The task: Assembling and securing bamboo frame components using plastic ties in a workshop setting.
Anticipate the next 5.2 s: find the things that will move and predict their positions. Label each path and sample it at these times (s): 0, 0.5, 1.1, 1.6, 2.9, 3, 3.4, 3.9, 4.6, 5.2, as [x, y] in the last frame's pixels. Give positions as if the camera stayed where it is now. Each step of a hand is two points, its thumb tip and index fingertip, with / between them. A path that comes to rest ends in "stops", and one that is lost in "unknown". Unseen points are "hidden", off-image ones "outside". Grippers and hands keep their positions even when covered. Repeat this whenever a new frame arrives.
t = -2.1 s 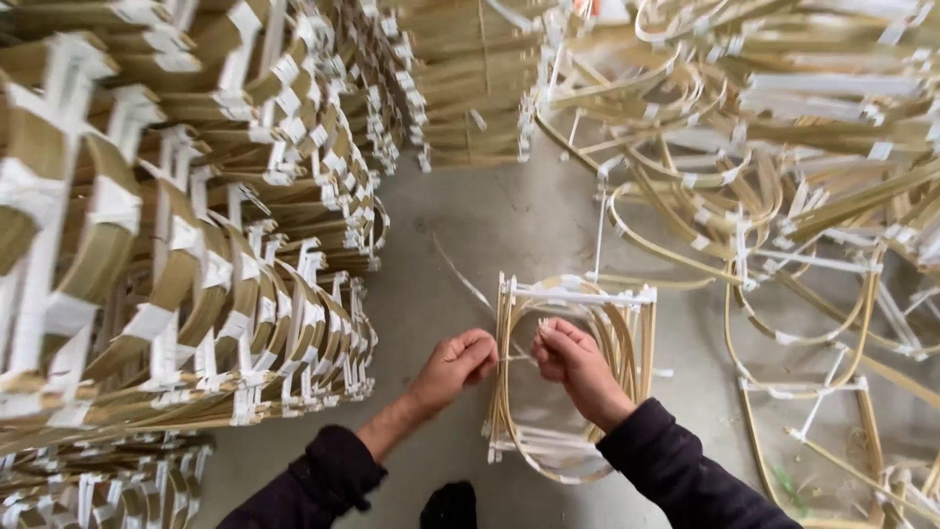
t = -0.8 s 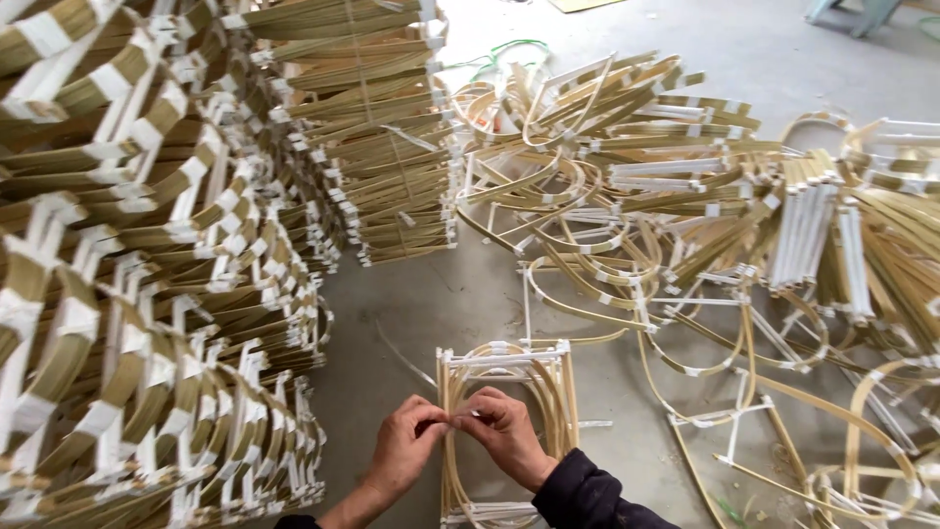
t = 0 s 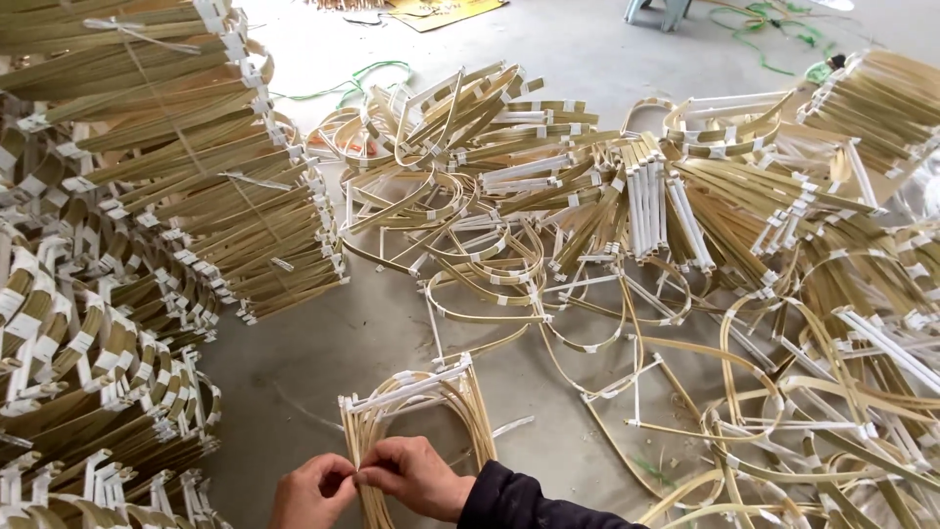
clear plastic tie: [357, 475] [385, 473] [400, 426] hidden hidden hidden [413, 413] stops
clear plastic tie: [513, 426] [513, 426] [513, 426] [525, 414] [530, 402] [513, 404] [521, 391] [531, 402] [523, 413] [520, 398]
left hand: [355, 477]/[350, 470] [386, 480]/[377, 476] [424, 477]/[410, 449] [467, 452]/[474, 438] [469, 424]/[461, 436] [464, 423]/[456, 440] [513, 409]/[513, 397] [531, 423]/[535, 419] [521, 418]/[529, 424] [521, 426]/[525, 426]
right hand: [363, 475]/[368, 472] [399, 470]/[392, 476] [425, 410]/[416, 397] [546, 415]/[546, 401] [587, 390]/[579, 385] [563, 399]/[555, 396] [549, 395]/[531, 391] [534, 402]/[522, 386] [522, 427]/[525, 425] [523, 387]/[529, 400]

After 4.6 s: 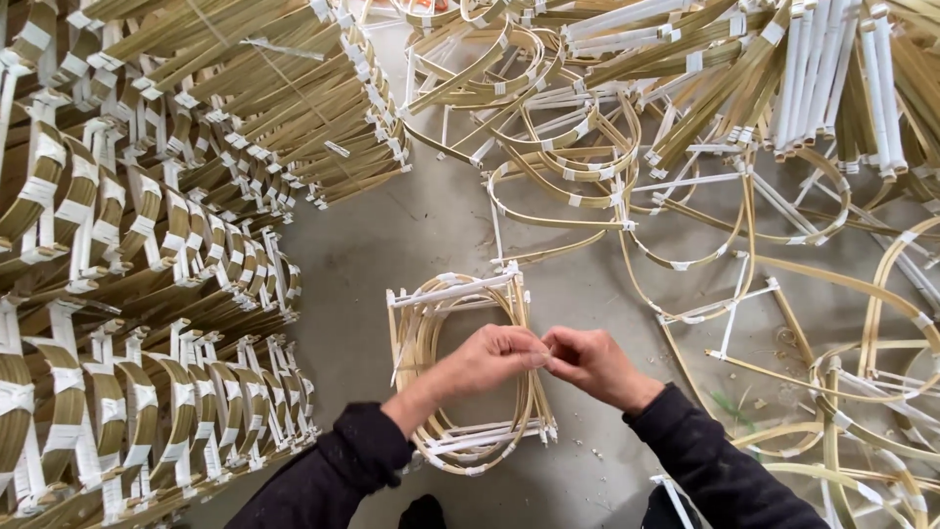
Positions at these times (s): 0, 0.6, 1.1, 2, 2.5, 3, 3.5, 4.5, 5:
bundle of arched bamboo frames: [468, 370] [468, 370] [468, 370] [468, 370] [468, 370] [468, 370] [468, 370] [468, 370] [498, 376]
clear plastic tie: [545, 354] [544, 337] [543, 328] [539, 339] [546, 333] [555, 323] [538, 312] [526, 324] [574, 349]
left hand: [542, 360]/[551, 365] [539, 370]/[545, 369] [531, 353]/[546, 370] [521, 350]/[525, 368] [547, 337]/[549, 344] [536, 337]/[529, 338] [535, 336]/[529, 336] [522, 350]/[513, 346] [470, 470]/[473, 456]
right hand: [544, 360]/[548, 357] [553, 314]/[558, 328] [551, 307]/[542, 302] [556, 297]/[551, 307] [559, 343]/[545, 326] [551, 336]/[541, 333] [552, 327]/[546, 321] [545, 324]/[539, 316] [617, 358]/[608, 345]

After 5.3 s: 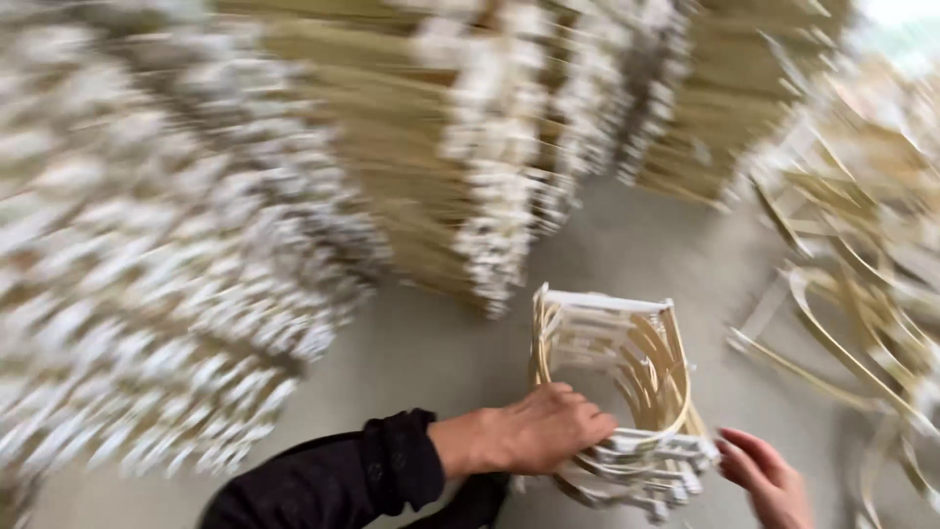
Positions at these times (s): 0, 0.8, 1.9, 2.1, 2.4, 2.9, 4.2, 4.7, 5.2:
bundle of arched bamboo frames: [617, 397] outside outside hidden hidden hidden hidden hidden hidden
left hand: [572, 439]/[585, 431] outside/[348, 515] [186, 490]/[181, 466] [227, 427]/[225, 400] [325, 359]/[320, 328] [642, 358]/[658, 341] unknown
right hand: [738, 448]/[728, 432] [694, 364]/[685, 353] outside/[547, 500] outside [669, 465]/[660, 445] outside outside outside outside

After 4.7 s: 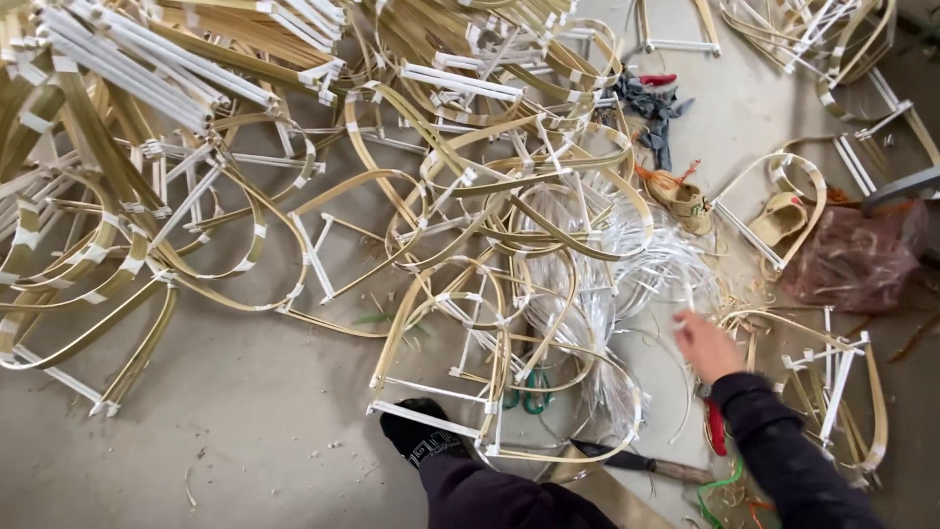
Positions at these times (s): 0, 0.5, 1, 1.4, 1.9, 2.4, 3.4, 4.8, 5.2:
long clear plastic tie: [680, 385] [665, 352] [701, 289] hidden outside outside outside stops
arched bamboo frame with white crossbar: hidden hidden hidden hidden hidden [10, 400] outside outside outside
arched bamboo frame with white crossbar: hidden hidden hidden hidden hidden hidden [269, 381] [275, 366] outside
right hand: [677, 333]/[677, 319] [672, 401]/[658, 387] [719, 247]/[720, 250] unknown

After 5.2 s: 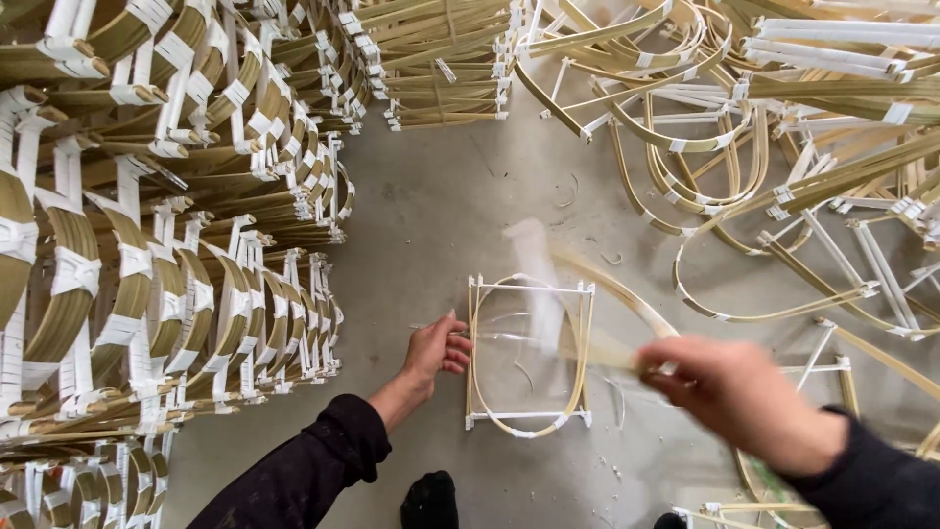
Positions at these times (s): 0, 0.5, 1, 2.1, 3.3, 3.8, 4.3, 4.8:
arched bamboo frame with white crossbar: [595, 306] [525, 352] hidden hidden hidden hidden hidden hidden
arched bamboo frame with white crossbar: [764, 264] [764, 264] [616, 299] [525, 351] hidden hidden hidden hidden
arched bamboo frame with white crossbar: hidden hidden hidden hidden [683, 178] [678, 200] [574, 326] [524, 355]
left hand: [450, 319]/[459, 327] [472, 333]/[464, 309] [463, 326]/[453, 312] [460, 316]/[453, 305] [446, 299]/[464, 310] [479, 331]/[465, 301] [453, 307]/[462, 305] [468, 327]/[466, 304]
right hand: [654, 376]/[648, 358] [634, 331]/[608, 301] [622, 394]/[612, 382] [653, 223]/[643, 184] [579, 461]/[576, 439] [679, 267]/[677, 266] [665, 237]/[658, 229] [697, 253]/[722, 222]

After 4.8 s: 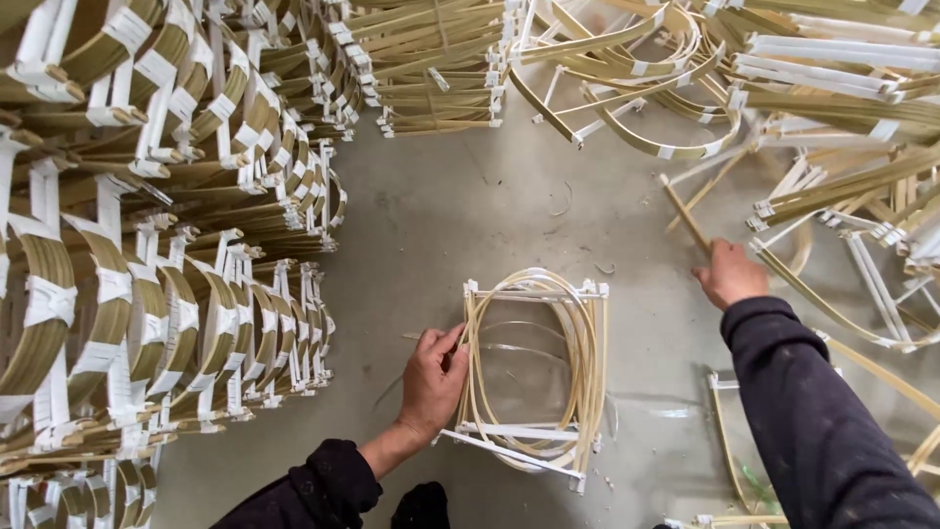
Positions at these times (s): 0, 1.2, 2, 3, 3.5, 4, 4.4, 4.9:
arched bamboo frame with white crossbar: [734, 206] [531, 380] hidden hidden hidden hidden hidden hidden
arched bamboo frame with white crossbar: [664, 107] [664, 107] [544, 367] [520, 363] hidden hidden hidden hidden
arched bamboo frame with white crossbar: hidden hidden hidden [685, 374] [507, 388] [507, 388] [507, 388] [491, 394]
left hand: [466, 348]/[464, 325] [465, 342]/[444, 311] [445, 324]/[465, 330] [461, 348]/[452, 317] [451, 337]/[428, 297] [415, 336]/[420, 331] [423, 344]/[446, 339] [446, 354]/[461, 344]
right hand: [697, 265]/[721, 233] [673, 244]/[675, 191] [587, 261]/[585, 240] [647, 203]/[647, 202] [594, 304]/[624, 239] [600, 359]/[586, 353] [626, 315]/[618, 309] [584, 348]/[556, 350]

